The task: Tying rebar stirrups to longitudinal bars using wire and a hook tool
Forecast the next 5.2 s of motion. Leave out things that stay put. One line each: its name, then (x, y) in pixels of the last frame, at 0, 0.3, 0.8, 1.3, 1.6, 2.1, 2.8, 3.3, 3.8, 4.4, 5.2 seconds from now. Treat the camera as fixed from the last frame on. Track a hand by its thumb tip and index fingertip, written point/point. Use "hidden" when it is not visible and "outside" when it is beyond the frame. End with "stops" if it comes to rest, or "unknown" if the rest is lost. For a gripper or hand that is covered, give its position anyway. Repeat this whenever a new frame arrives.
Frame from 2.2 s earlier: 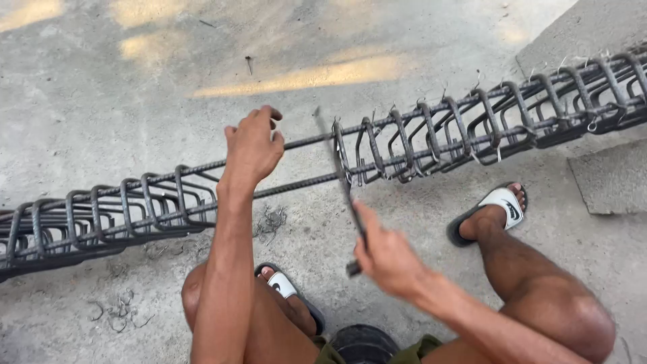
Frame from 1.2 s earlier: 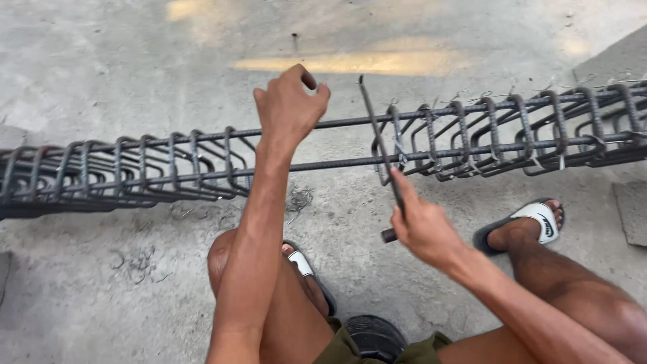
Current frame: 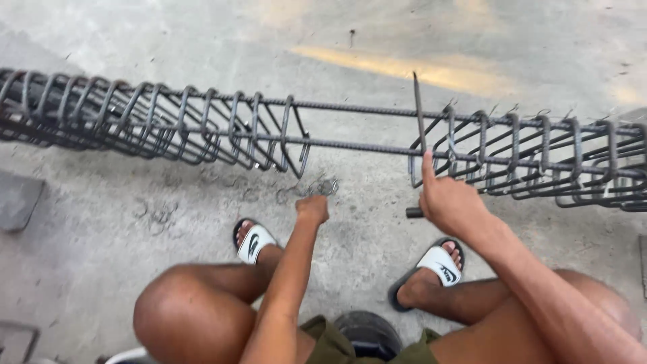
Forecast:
metal rebar tying hook: (423, 142) (419, 144) (418, 137) (417, 138) (417, 140) (416, 141) (419, 143) (425, 137) (489, 122) (489, 115) (495, 118)
small bunch of tie wires: (328, 187) (328, 187) (334, 186) (338, 190) (342, 192) (349, 198) (377, 214) (422, 125) (379, 104) (393, 110) hidden
left hand: (321, 212)/(320, 210) (323, 194)/(320, 180) (324, 193)/(325, 192) (330, 195)/(330, 194) (332, 192)/(329, 195) (354, 195)/(349, 206) (356, 161)/(367, 195) (403, 94)/(392, 117) (375, 109)/(371, 129) (391, 114)/(397, 135) (404, 148)/(394, 161)
right hand: (427, 196)/(430, 157) (421, 204)/(426, 162) (418, 201)/(425, 155) (415, 199)/(422, 154) (418, 199)/(422, 155) (411, 194)/(421, 153) (419, 187)/(421, 151) (417, 180)/(426, 144) (476, 162)/(486, 134) (454, 146)/(456, 132) (417, 164)/(414, 165)

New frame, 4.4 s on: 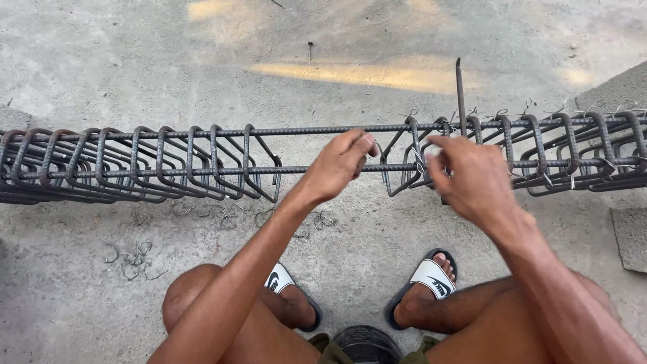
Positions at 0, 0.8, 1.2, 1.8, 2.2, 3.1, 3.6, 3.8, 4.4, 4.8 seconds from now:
small bunch of tie wires: (376, 149) hidden hidden (390, 174) (399, 168) hidden hidden (387, 205) (405, 202) (404, 207)
left hand: (367, 135)/(376, 154) (387, 169)/(378, 181) (382, 174)/(373, 194) (391, 161)/(375, 190) (399, 158)/(384, 185) (393, 176)/(374, 203) (392, 190)/(361, 213) (385, 203)/(358, 223) (395, 198)/(379, 224) (398, 208)/(382, 223)
right hand: (433, 156)/(432, 141) (399, 178)/(397, 178) (390, 190)/(393, 192) (389, 178)/(394, 212) (396, 175)/(397, 207) (400, 192)/(396, 199) (408, 206)/(404, 210) (411, 226)/(401, 230) (414, 211)/(416, 223) (414, 222)/(418, 235)

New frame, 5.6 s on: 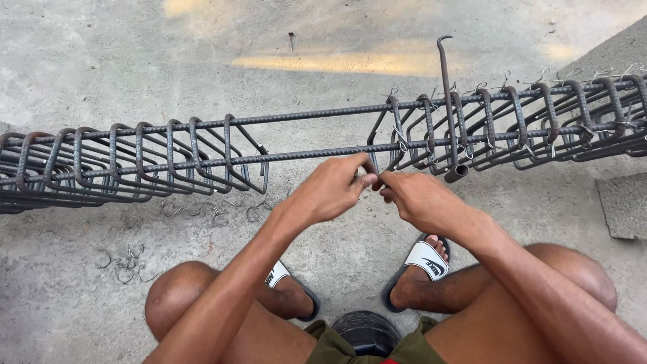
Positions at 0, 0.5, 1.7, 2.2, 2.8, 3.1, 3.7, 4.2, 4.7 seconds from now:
small bunch of tie wires: (376, 177) (371, 186) (388, 169) (382, 172) (385, 169) (385, 166) (377, 144) (374, 165) (370, 178)
left hand: (370, 175)/(372, 182) (359, 184)/(364, 197) (383, 164)/(386, 173) (373, 159)/(365, 183) (383, 160)/(374, 186) (385, 150)/(380, 180) (368, 129)/(361, 166) (378, 128)/(356, 161) (370, 126)/(370, 179)
right hand: (386, 193)/(390, 195) (393, 200)/(386, 201) (394, 171)/(395, 175) (400, 175)/(393, 180) (393, 170)/(411, 174) (390, 162)/(409, 184) (393, 157)/(389, 142) (379, 182)/(377, 180) (380, 196)/(379, 206)

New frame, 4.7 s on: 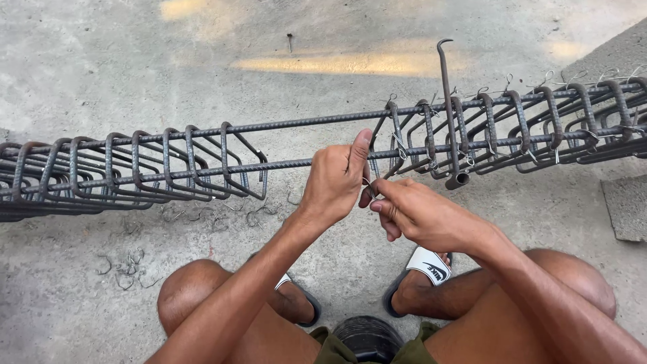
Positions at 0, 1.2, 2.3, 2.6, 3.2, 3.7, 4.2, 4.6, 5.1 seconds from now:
small bunch of tie wires: (369, 187) (366, 147) (371, 141) (386, 146) (384, 138) (400, 150) (401, 152) (402, 153) (392, 149)
left hand: (368, 135)/(369, 189) (371, 120)/(361, 164) (391, 121)/(374, 172) (385, 109)/(389, 154) (377, 123)/(370, 150) (398, 135)/(379, 161) (399, 135)/(383, 163) (400, 146)/(384, 168) (383, 128)/(370, 160)
right hand: (379, 205)/(379, 214) (387, 168)/(385, 176) (386, 171)/(393, 184) (391, 166)/(383, 178) (408, 148)/(410, 154) (407, 151)/(416, 171) (404, 144)/(422, 174) (406, 152)/(414, 184) (401, 172)/(405, 181)

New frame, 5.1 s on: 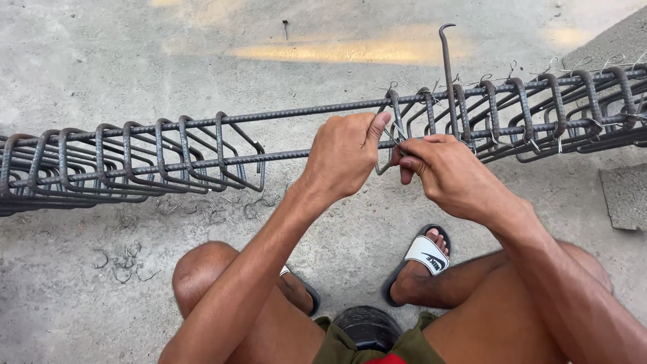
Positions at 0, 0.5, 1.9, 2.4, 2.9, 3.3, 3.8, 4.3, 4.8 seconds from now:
metal rebar tying hook: (451, 95) (451, 95) (451, 95) (451, 95) (447, 97) (443, 101) (515, 79) (505, 104) (510, 96)
small bunch of tie wires: (391, 138) (377, 129) (381, 130) (377, 131) (361, 165) hidden hidden hidden hidden
left hand: (383, 115)/(369, 149) (358, 108)/(347, 143) (357, 98)/(380, 127) (348, 98)/(370, 122) (363, 101)/(370, 142) (377, 120)/(364, 146) (386, 122)/(369, 145) (378, 126)/(362, 149) (376, 125)/(361, 148)
right hand: (400, 161)/(404, 170) (397, 151)/(398, 143) (412, 148)/(405, 152) (405, 150)/(396, 152) (452, 138)/(458, 117) (439, 139)/(451, 112) (513, 118)/(516, 82) (510, 134)/(507, 114) (514, 128)/(514, 104)

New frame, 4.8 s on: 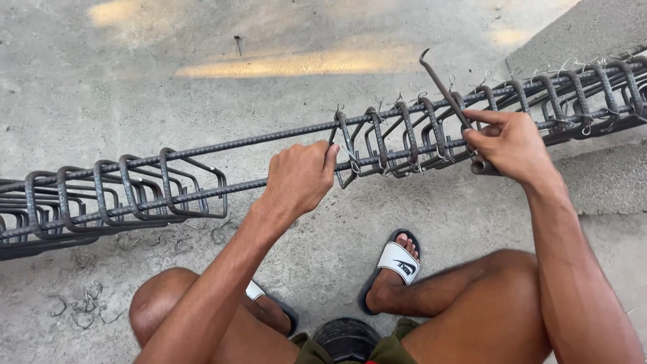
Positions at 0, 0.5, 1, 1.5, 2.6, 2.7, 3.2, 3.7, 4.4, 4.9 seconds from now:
metal rebar tying hook: (458, 111) (442, 137) (437, 162) (437, 163) (444, 141) (467, 130) (455, 116) (441, 137) (434, 149) (421, 156)
left hand: (334, 147)/(322, 170) (328, 156)/(316, 171) (331, 156)/(318, 171) (331, 157)/(318, 171) (326, 154)/(313, 170) (325, 155)/(314, 171) (315, 156)/(301, 177) (302, 159)/(295, 172) (317, 160)/(308, 171) (317, 161)/(308, 170)
right hand: (467, 139)/(465, 116) (448, 174)/(451, 150) (437, 198)/(437, 179) (437, 198)/(436, 178) (446, 176)/(448, 155) (464, 164)/(467, 143) (461, 139)/(463, 119) (449, 172)/(452, 144) (437, 182)/(437, 162) (425, 192)/(424, 173)

